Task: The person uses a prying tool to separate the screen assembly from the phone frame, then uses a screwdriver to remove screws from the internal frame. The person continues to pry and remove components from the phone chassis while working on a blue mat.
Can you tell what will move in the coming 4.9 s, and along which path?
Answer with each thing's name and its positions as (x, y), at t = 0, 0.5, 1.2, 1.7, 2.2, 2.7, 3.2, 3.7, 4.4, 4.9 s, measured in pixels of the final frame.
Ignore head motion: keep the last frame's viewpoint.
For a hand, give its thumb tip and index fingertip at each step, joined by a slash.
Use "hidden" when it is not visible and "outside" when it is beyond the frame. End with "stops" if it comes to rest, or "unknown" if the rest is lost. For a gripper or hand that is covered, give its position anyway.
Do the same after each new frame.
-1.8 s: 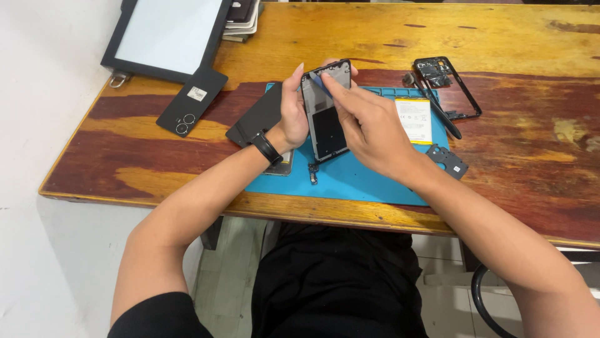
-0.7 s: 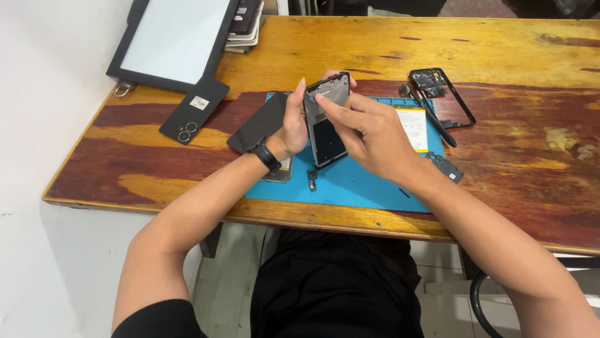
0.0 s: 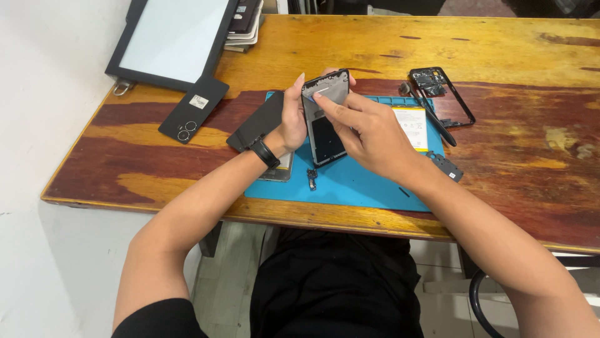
left hand: (300, 72)/(350, 84) (296, 70)/(352, 85) (294, 71)/(348, 86) (288, 69)/(338, 84) (289, 70)/(341, 80) (300, 78)/(350, 89) stops
right hand: (331, 120)/(314, 96) (332, 129)/(313, 102) (333, 135)/(311, 106) (332, 147)/(311, 128) (330, 143)/(310, 119) (334, 115)/(322, 88) (333, 116)/(322, 89) (334, 114)/(323, 89) (337, 119)/(317, 94) (335, 119)/(317, 93)

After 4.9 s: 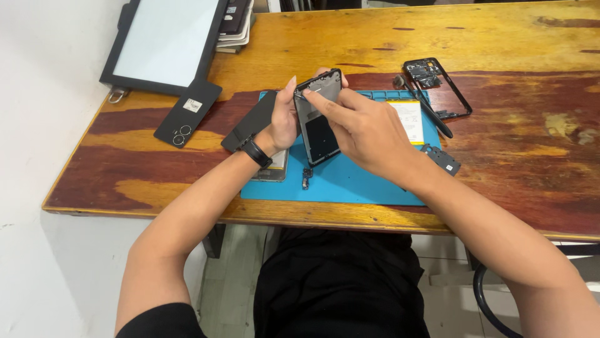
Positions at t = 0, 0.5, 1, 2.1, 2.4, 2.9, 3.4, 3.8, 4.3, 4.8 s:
phone chassis with grey and black inner plate: (320, 117) (322, 118) (322, 118) (311, 114) (312, 112) (311, 110) (311, 110) (312, 112) (313, 113) (299, 97)
left hand: (292, 75)/(343, 84) (292, 75)/(345, 81) (292, 74)/(345, 80) (275, 71)/(332, 85) (273, 67)/(332, 82) (273, 66)/(332, 82) (273, 65)/(333, 82) (275, 65)/(335, 85) (279, 66)/(336, 87) (252, 58)/(315, 66)
right hand: (327, 116)/(307, 91) (328, 114)/(308, 88) (328, 115)/(308, 90) (321, 144)/(302, 131) (324, 153)/(306, 145) (330, 161)/(312, 154) (321, 158)/(310, 155) (328, 170)/(314, 166) (322, 159)/(303, 151) (328, 134)/(328, 124)

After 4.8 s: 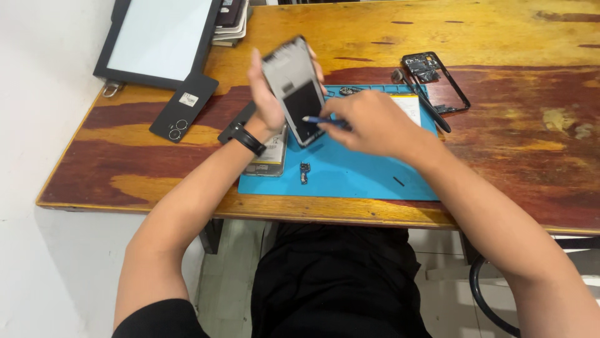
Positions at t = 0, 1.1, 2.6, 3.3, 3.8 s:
phone chassis with grey and black inner plate: (295, 91) (303, 93) (311, 101) stops
blue-handled pry tool: (332, 122) (322, 137) stops
slim metal screwdriver: hidden (372, 62) (335, 108) (337, 101) (338, 101)
left hand: (248, 51)/(311, 60) (268, 44)/(326, 64) (286, 63)/(331, 70) stops
right hand: (324, 129)/(324, 119) (375, 65)/(375, 57) (317, 105)/(303, 80) (320, 99)/(307, 75) (321, 98)/(307, 72)

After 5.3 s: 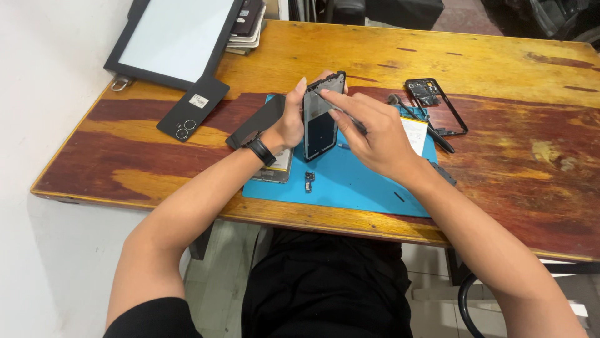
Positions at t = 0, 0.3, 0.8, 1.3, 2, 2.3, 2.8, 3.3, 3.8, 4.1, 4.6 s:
phone chassis with grey and black inner plate: (322, 116) (323, 115) (323, 117) (323, 117) (316, 113) (317, 113) (314, 110) (311, 109) (319, 112) stops
slim metal screwdriver: (352, 119) (353, 118) (351, 121) (350, 129) (343, 137) (344, 135) (341, 143) (338, 151) (334, 159) (336, 159) (339, 155)
left hand: (302, 78)/(343, 90) (301, 77)/(342, 90) (303, 79)/(344, 92) (302, 82)/(344, 92) (287, 73)/(339, 87) (289, 74)/(339, 87) (284, 72)/(337, 83) (281, 66)/(335, 82) (291, 73)/(343, 92) (292, 69)/(342, 91) (290, 67)/(342, 90)
right hand: (333, 116)/(324, 89) (333, 115)/(324, 89) (330, 118)/(322, 93) (328, 123)/(317, 97) (325, 138)/(310, 121) (323, 134)/(310, 115) (326, 145)/(309, 129) (326, 154)/(310, 142) (326, 166)/(311, 155) (324, 165)/(309, 155) (332, 164)/(317, 156)

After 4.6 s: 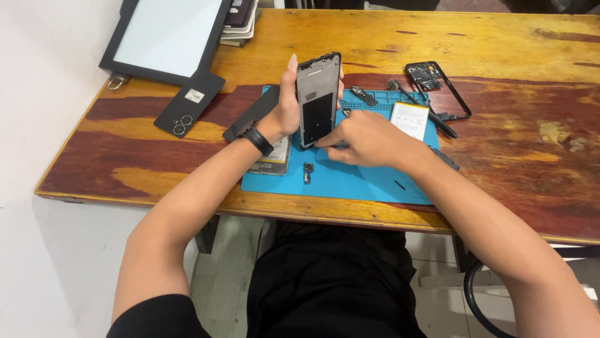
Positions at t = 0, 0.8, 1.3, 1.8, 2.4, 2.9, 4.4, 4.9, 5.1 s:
slim metal screwdriver: (340, 146) (345, 140) (343, 141) (362, 128) (361, 130) (362, 128) (363, 125) (362, 129) (360, 130)
left hand: (286, 57)/(341, 78) (288, 56)/(341, 78) (286, 59)/(341, 79) (286, 57)/(338, 76) (288, 55)/(337, 73) (287, 56)/(333, 76) (287, 54)/(327, 73) stops
right hand: (333, 154)/(318, 147) (335, 149)/(322, 144) (335, 151)/(322, 146) (356, 136)/(345, 131) (354, 139)/(342, 134) (354, 139)/(344, 130) (352, 133)/(345, 125) (354, 137)/(346, 129) (354, 140)/(345, 131)

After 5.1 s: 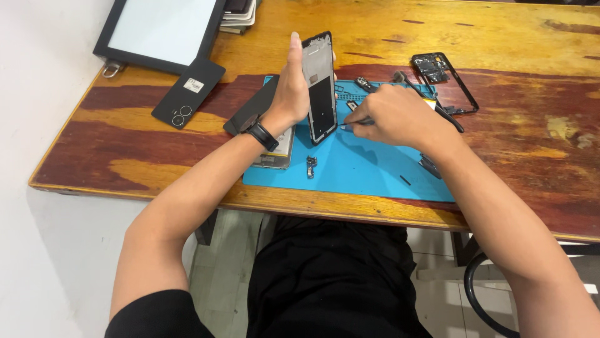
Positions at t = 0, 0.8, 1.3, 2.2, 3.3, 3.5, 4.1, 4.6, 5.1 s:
slim metal screwdriver: (365, 121) (364, 122) (366, 110) (373, 83) (374, 83) (374, 84) hidden hidden hidden
left hand: (291, 43)/(331, 60) (291, 44)/(332, 60) (289, 43)/(330, 58) (297, 48)/(341, 72) (303, 50)/(342, 78) (298, 49)/(340, 78) (301, 50)/(347, 69) stops
right hand: (358, 131)/(349, 122) (359, 132)/(349, 124) (353, 111)/(346, 104) (356, 71)/(348, 43) stops

